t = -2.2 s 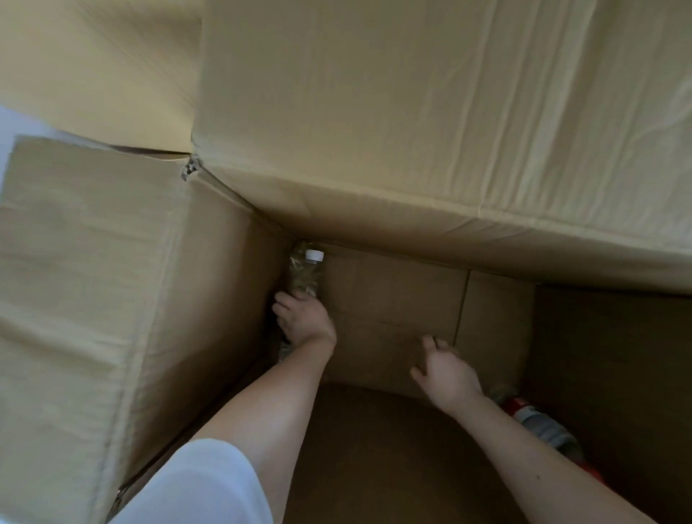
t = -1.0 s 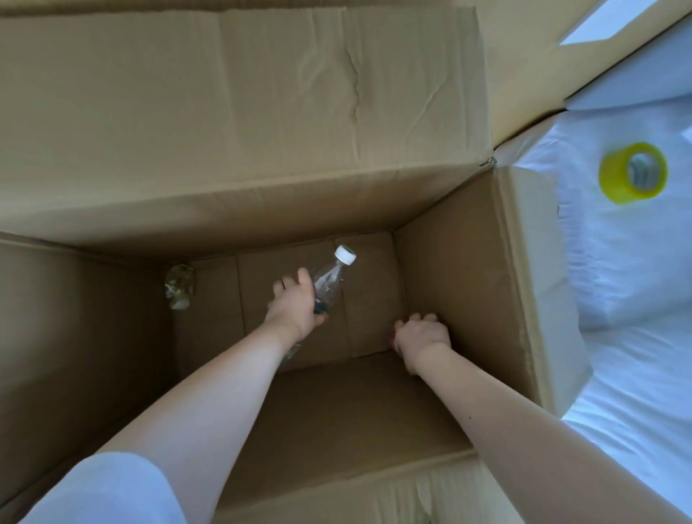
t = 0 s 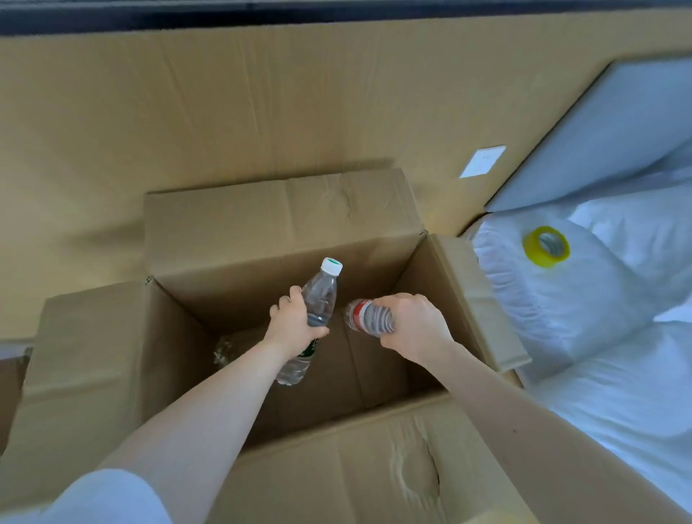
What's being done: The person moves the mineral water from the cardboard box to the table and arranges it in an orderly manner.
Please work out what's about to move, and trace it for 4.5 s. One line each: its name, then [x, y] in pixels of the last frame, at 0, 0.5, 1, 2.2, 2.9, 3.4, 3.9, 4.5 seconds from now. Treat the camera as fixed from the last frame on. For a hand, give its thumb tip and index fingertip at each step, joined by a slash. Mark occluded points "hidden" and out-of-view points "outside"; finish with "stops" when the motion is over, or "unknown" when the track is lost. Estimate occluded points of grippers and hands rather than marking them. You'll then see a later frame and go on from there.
green-label water bottle with white cap: [310, 322] [407, 293] outside hidden hidden hidden hidden hidden
red-label water bottle with red cap: [373, 318] [524, 339] outside hidden hidden hidden hidden hidden
left hand: [328, 327]/[301, 291] [440, 307]/[401, 252] outside unknown
right hand: [381, 334]/[377, 300] [499, 326]/[541, 263] unknown

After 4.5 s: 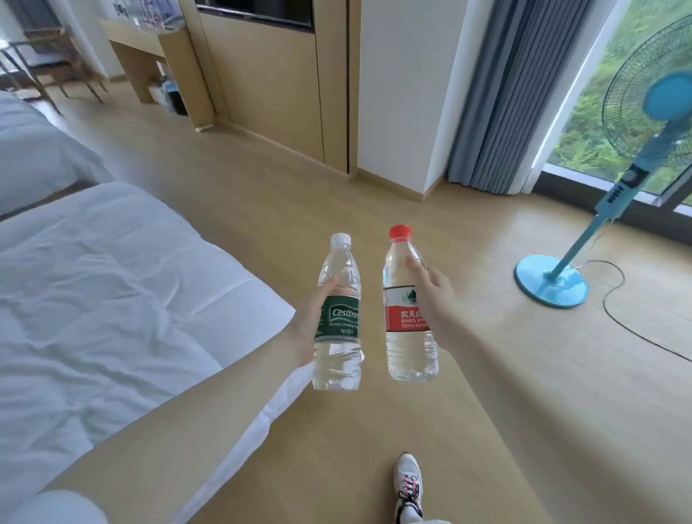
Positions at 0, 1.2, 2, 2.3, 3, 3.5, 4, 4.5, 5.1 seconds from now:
green-label water bottle with white cap: [337, 314] [357, 142] [294, 120] [280, 111] [228, 90] [191, 75] [167, 63] [143, 53] [105, 48]
red-label water bottle with red cap: [409, 306] [399, 128] [320, 102] [303, 87] [251, 74] [211, 63] [183, 52] [161, 47] [121, 39]
left hand: [344, 278]/[355, 302] [354, 124]/[364, 138] [287, 106]/[295, 116] [272, 97]/[281, 108] [220, 77]/[229, 86] [184, 65]/[195, 71] [160, 54]/[171, 61] [136, 45]/[148, 50] [97, 35]/[111, 48]
right hand: [405, 256]/[398, 274] [384, 114]/[391, 114] [307, 85]/[309, 93] [291, 73]/[292, 80] [238, 58]/[241, 68] [195, 48]/[201, 58] [169, 37]/[172, 47] [148, 31]/[151, 42] [107, 21]/[115, 38]

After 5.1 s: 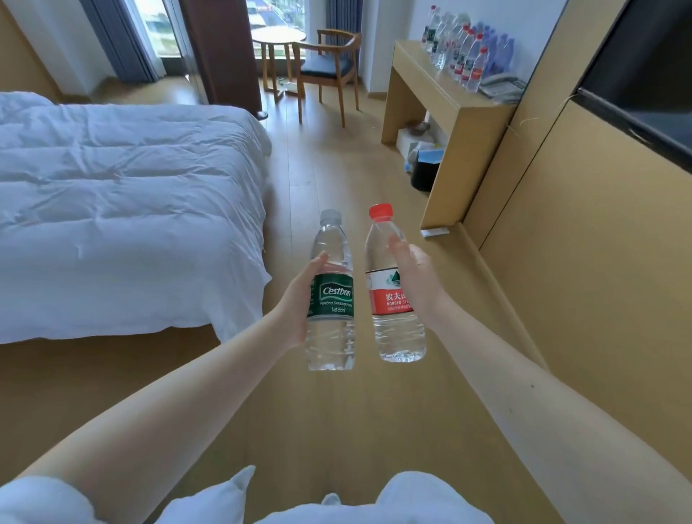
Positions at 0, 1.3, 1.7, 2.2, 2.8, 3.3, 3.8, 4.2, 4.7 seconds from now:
green-label water bottle with white cap: [331, 293] [341, 133] [319, 99] [325, 84] [360, 56] [375, 54] [370, 35] [379, 31] [401, 17]
red-label water bottle with red cap: [393, 285] [371, 138] [346, 100] [347, 84] [382, 56] [393, 50] [386, 33] [394, 33] [412, 17]
left hand: [331, 259]/[349, 281] [347, 116]/[352, 140] [325, 80]/[328, 102] [329, 68]/[332, 87] [363, 43]/[365, 60] [380, 43]/[379, 55] [376, 25]/[375, 35] [384, 23]/[382, 31] [407, 11]/[403, 15]
right hand: [387, 231]/[378, 255] [369, 103]/[365, 118] [342, 68]/[341, 86] [342, 53]/[343, 76] [380, 29]/[378, 48] [392, 23]/[391, 43] [382, 17]/[386, 24] [389, 20]/[395, 24] [408, 2]/[416, 7]

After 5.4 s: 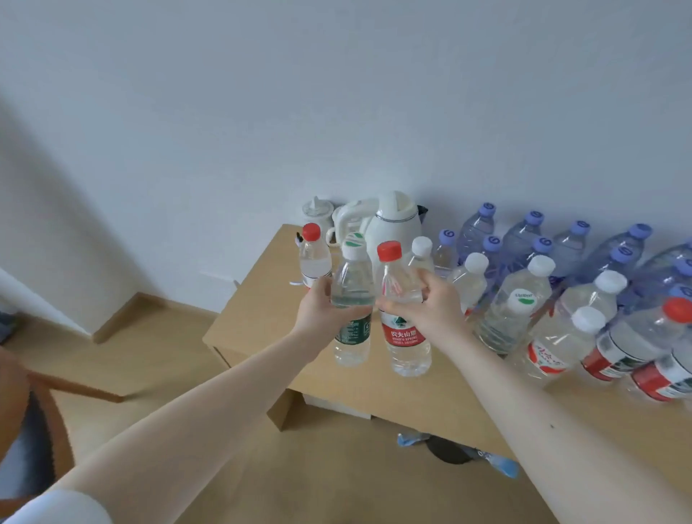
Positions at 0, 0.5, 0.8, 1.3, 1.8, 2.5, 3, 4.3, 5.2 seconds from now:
green-label water bottle with white cap: [353, 303] [364, 310] [371, 308] [371, 307] [369, 298] stops
red-label water bottle with red cap: [402, 311] [410, 323] [409, 326] [407, 325] [408, 333] [408, 333] [408, 333] hidden hidden
purple-blue water bottle: [476, 231] [476, 231] [476, 231] [476, 231] [476, 231] [476, 231] hidden [464, 233] [448, 231]
left hand: [372, 305]/[346, 285] [376, 318]/[357, 297] [380, 320]/[360, 297] [374, 337]/[345, 309] [435, 357]/[409, 330] [590, 324]/[554, 295] [528, 206]/[522, 188] [469, 202]/[468, 202] [451, 197]/[452, 196]
right hand: [376, 301]/[399, 276] [392, 321]/[415, 298] [389, 327]/[415, 301] [388, 330]/[428, 296] [475, 347]/[511, 306] outside [579, 247]/[600, 223] [520, 216]/[517, 210] [525, 216]/[526, 214]

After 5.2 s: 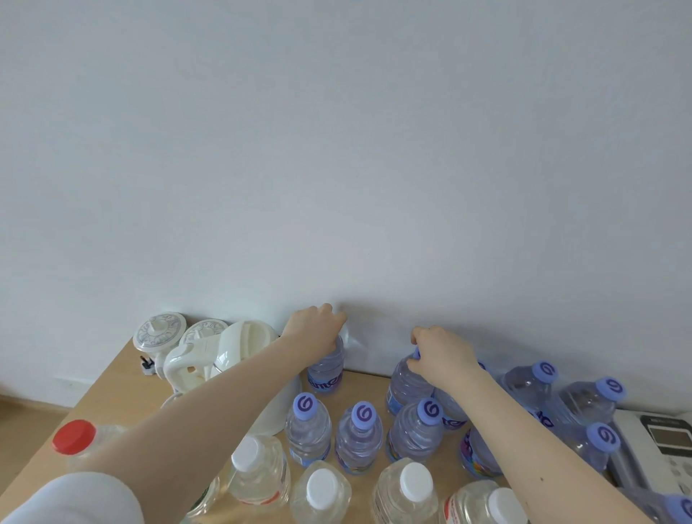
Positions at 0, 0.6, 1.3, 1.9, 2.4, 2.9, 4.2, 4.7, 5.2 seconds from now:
purple-blue water bottle: [325, 364] [326, 366] [322, 366] [323, 366] [323, 367] [323, 367] [320, 365] [320, 343] [320, 343]
purple-blue water bottle: [409, 384] [385, 371] [358, 364] [357, 366] [355, 368] [355, 366] [354, 367] [378, 374] [378, 374]
left hand: [324, 325]/[329, 318] [327, 323]/[332, 318] [327, 323]/[329, 322] [330, 326]/[330, 321] [328, 328]/[330, 325] [330, 327]/[332, 324] [325, 324]/[331, 315] [405, 339]/[409, 317] [509, 362]/[511, 338]
right hand: [413, 352]/[416, 345] [399, 348]/[399, 338] [364, 335]/[376, 336] [373, 339]/[372, 345] [374, 339]/[372, 341] [374, 340]/[374, 340] [363, 341]/[371, 326] [436, 343]/[443, 325] [544, 362]/[545, 344]

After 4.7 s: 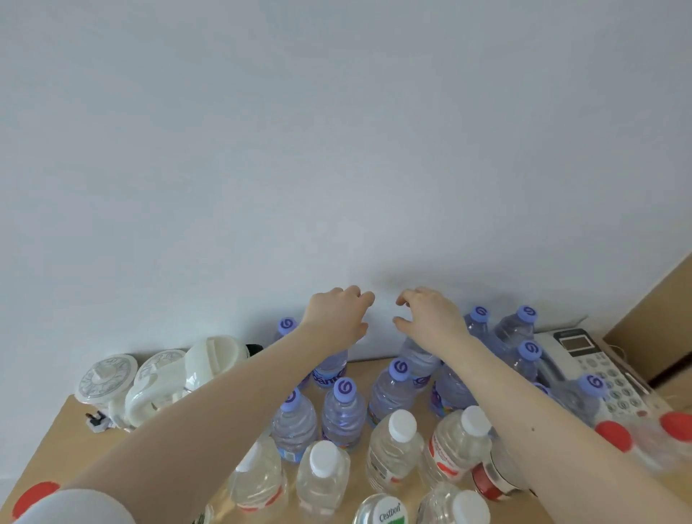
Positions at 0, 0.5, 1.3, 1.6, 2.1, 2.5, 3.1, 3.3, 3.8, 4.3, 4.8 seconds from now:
purple-blue water bottle: [419, 360] [437, 359] [433, 355] [414, 351] [377, 351] [375, 348] [378, 347] [379, 345] [378, 346] [379, 347] [380, 365]
purple-blue water bottle: [475, 327] [476, 337] [473, 339] [456, 338] [420, 345] [413, 344] [412, 341] [408, 342] [407, 343] [410, 341] [417, 354]
left hand: [366, 313]/[366, 295] [453, 311]/[451, 292] [429, 331]/[428, 326] [407, 323]/[405, 321] [373, 324]/[371, 322] [371, 321]/[370, 318] [381, 316]/[377, 301] [375, 314]/[371, 301] [369, 317]/[365, 307] [372, 317]/[368, 306] [436, 318]/[435, 302]
right hand: [393, 311]/[396, 295] [478, 305]/[476, 292] [477, 324]/[469, 319] [458, 322]/[450, 314] [421, 323]/[413, 316] [415, 324]/[405, 316] [410, 319]/[405, 315] [404, 319]/[400, 313] [404, 318]/[400, 313] [405, 310]/[406, 293] [477, 315]/[477, 299]

